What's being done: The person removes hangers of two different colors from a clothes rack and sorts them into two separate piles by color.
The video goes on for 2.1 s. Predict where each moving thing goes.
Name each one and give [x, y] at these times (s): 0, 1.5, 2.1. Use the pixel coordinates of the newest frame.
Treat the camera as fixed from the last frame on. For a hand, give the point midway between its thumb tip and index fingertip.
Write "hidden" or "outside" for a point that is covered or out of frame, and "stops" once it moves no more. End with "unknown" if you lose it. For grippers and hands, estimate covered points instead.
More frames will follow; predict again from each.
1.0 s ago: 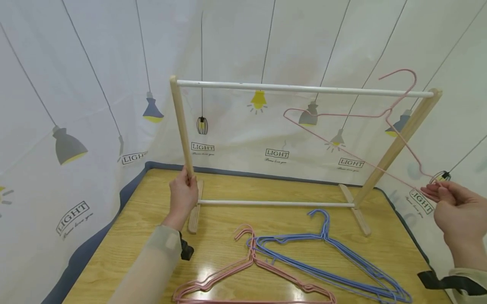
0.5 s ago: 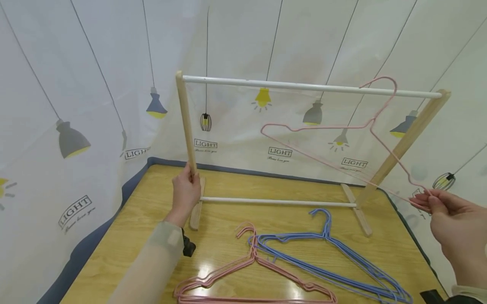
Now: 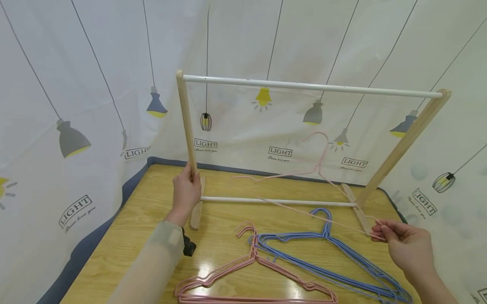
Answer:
pink wire hanger: [312, 189] [257, 269] [255, 271]
right hand: [370, 220] [325, 275] unknown

